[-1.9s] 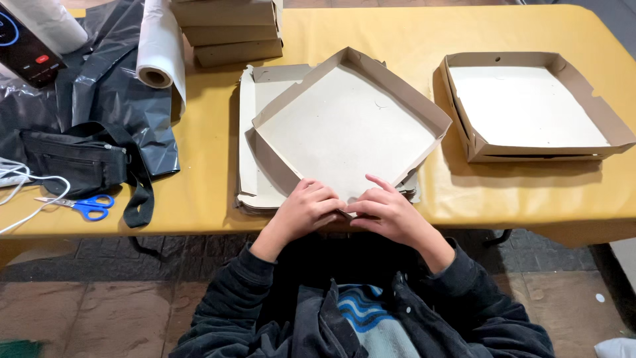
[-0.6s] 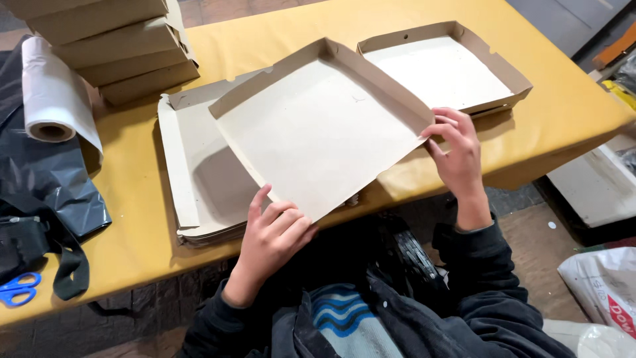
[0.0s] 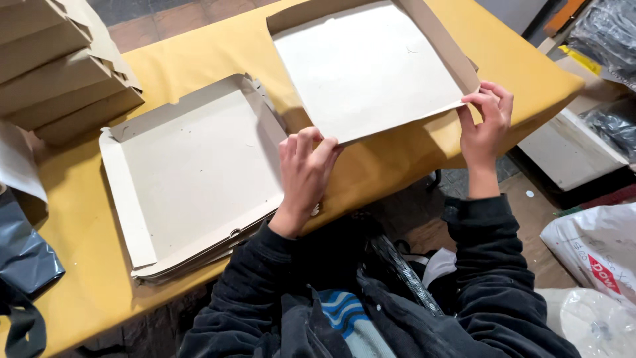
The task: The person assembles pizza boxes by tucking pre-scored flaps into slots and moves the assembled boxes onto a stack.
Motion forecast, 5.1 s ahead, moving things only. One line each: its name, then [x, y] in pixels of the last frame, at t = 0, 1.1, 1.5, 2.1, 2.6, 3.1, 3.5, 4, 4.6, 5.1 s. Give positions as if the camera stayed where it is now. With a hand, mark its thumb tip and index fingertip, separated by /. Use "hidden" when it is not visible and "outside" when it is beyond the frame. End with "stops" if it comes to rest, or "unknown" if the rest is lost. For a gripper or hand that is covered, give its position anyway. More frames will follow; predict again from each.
brown cardboard pizza box tray: [370, 66] [384, 55] [383, 55] [384, 56] [385, 57] [385, 56] [383, 59] [380, 62] stops
left hand: [340, 144]/[331, 145] [366, 117]/[355, 112] [364, 123]/[354, 99] [359, 126]/[348, 94] [362, 128]/[347, 90] [362, 131]/[351, 92] [355, 130]/[353, 114] [357, 131]/[350, 119] [359, 131]/[351, 113] [298, 181]/[292, 168]
right hand: [460, 98]/[466, 98] [473, 74]/[465, 69] [474, 73]/[465, 67] [455, 72]/[458, 68] [353, 113]/[355, 94] [352, 105]/[355, 97] [357, 114]/[357, 110] [402, 91]/[407, 94] [385, 95]/[390, 92] [326, 148]/[322, 135]

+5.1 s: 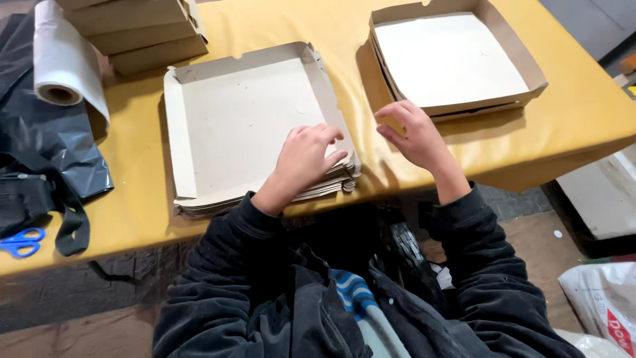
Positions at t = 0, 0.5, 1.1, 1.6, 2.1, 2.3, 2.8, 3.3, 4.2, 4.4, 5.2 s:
brown cardboard pizza box tray: [256, 124] [256, 124] [252, 126] [251, 121] [249, 121] [250, 121] [249, 120] [247, 124] [244, 129] [242, 133] [275, 109]
left hand: [344, 155]/[341, 141] [287, 190]/[285, 174] [284, 188]/[284, 179] [281, 171]/[277, 173] [280, 169]/[277, 172] [281, 169]/[279, 172] [286, 170]/[283, 170] [246, 193]/[242, 185] [199, 210]/[199, 208] [215, 224]/[213, 224] [283, 194]/[294, 172]
right hand: [378, 128]/[378, 115] [348, 147]/[344, 140] [351, 164]/[348, 157] [340, 153]/[338, 147] [342, 153]/[337, 146] [340, 159]/[334, 154] [329, 155]/[324, 149] [316, 159]/[312, 155] [271, 186]/[263, 186] [287, 184]/[274, 189] [301, 194]/[293, 189]

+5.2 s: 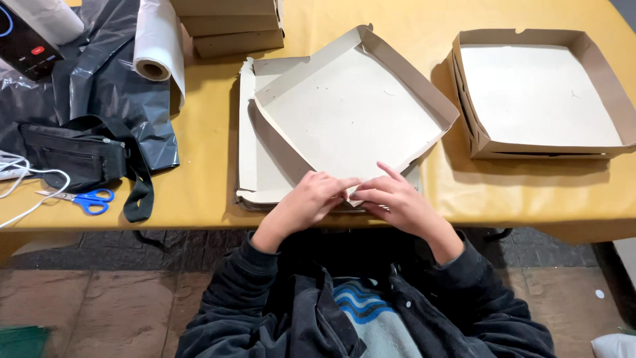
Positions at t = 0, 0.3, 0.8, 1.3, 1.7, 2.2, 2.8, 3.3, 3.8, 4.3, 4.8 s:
brown cardboard pizza box tray: [354, 115] [355, 112] [357, 110] [351, 115] [346, 125] [345, 128] [345, 128] [339, 126] stops
left hand: [342, 200]/[359, 181] [345, 193]/[354, 170] [340, 197]/[345, 189] [318, 185]/[323, 177] [283, 172]/[285, 172] [282, 186]/[279, 184] [322, 211]/[314, 208] [342, 221]/[356, 218] [338, 208]/[337, 202] [345, 212]/[338, 205] [341, 211]/[340, 207]
right hand: [360, 204]/[354, 198] [354, 203]/[347, 196] [348, 194]/[346, 188] [344, 207]/[344, 193] [368, 212]/[366, 204] [406, 200]/[401, 191] [422, 170]/[422, 149] [405, 169]/[405, 151] [351, 214]/[347, 208] [352, 224]/[348, 221] [346, 212]/[344, 207]

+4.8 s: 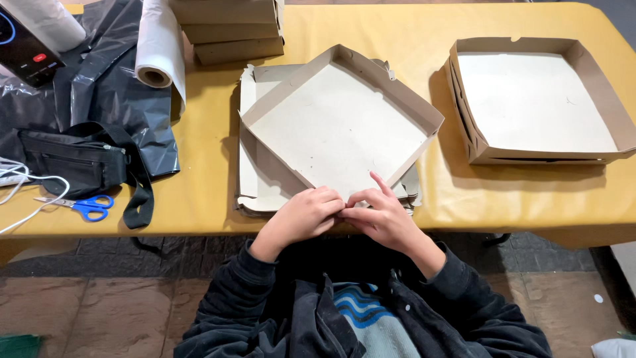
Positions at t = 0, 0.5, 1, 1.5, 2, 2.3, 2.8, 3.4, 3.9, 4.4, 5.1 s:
brown cardboard pizza box tray: [340, 130] [339, 131] [332, 132] [341, 127] [346, 129] [347, 126] [358, 128] [364, 127] [364, 126] [364, 126] [359, 118]
left hand: [339, 217]/[339, 213] [330, 213]/[330, 206] [292, 190]/[293, 187] [253, 178]/[259, 180] [288, 195]/[285, 202] [291, 191]/[300, 188] [325, 205]/[331, 200] [339, 213]/[354, 194] [342, 216]/[356, 190] [339, 216]/[341, 204] [333, 199]/[321, 190]
right hand: [344, 218]/[342, 213] [340, 226]/[346, 216] [355, 217]/[360, 214] [397, 199]/[404, 194] [409, 177]/[410, 172] [404, 175]/[404, 172] [369, 196]/[367, 187] [348, 214]/[344, 210] [344, 212]/[343, 205] [347, 211]/[345, 204] [439, 161]/[444, 152]

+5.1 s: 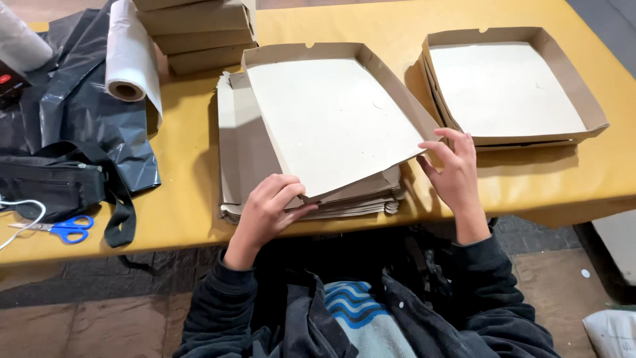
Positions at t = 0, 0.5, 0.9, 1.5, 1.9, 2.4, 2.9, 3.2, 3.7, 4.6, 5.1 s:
brown cardboard pizza box tray: [336, 119] [382, 104] [472, 102] [550, 81] [521, 78] [515, 82] [509, 80] stops
left hand: [316, 202]/[303, 194] [348, 198]/[336, 191] [413, 181]/[402, 170] [477, 143]/[470, 133] [463, 138]/[456, 128] [455, 136]/[456, 124] [457, 132]/[450, 85] [454, 129]/[449, 87] [453, 128]/[449, 88] [413, 168]/[415, 133] [353, 194]/[351, 169]
right hand: [419, 156]/[422, 146] [472, 158]/[486, 150] [552, 170]/[573, 162] [632, 137]/outside [600, 120]/[621, 104] [585, 123]/[632, 96] [599, 113]/[606, 98] [593, 112]/[593, 108] [589, 116]/[592, 108] [534, 114]/[545, 104] [412, 149]/[416, 131]

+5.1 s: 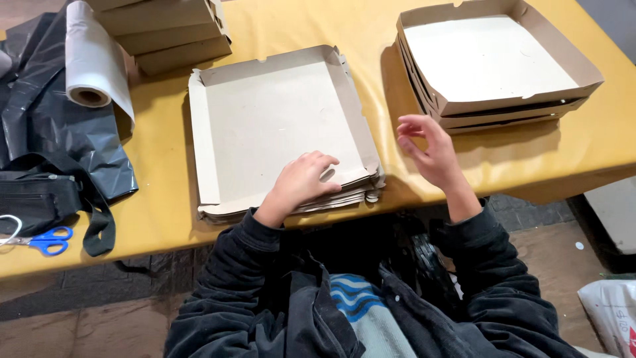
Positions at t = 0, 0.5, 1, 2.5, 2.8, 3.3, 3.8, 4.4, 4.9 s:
brown cardboard pizza box tray: [280, 131] [278, 130] [276, 127] [278, 126] [277, 126] [277, 125] [264, 133] [264, 129] [274, 111]
left hand: [340, 189]/[336, 164] [334, 178]/[333, 176] [330, 168]/[327, 175] [332, 169]/[329, 173] [327, 177]/[323, 177] [230, 206]/[227, 201] [232, 222]/[234, 220] [302, 216]/[306, 214] [330, 188]/[336, 182]
right hand: [396, 140]/[399, 120] [381, 167]/[376, 161] [375, 166]/[373, 163] [358, 165]/[355, 158] [363, 161]/[360, 153] [364, 161]/[364, 152] [371, 154]/[364, 140] [354, 152]/[352, 121] [340, 193]/[337, 181]

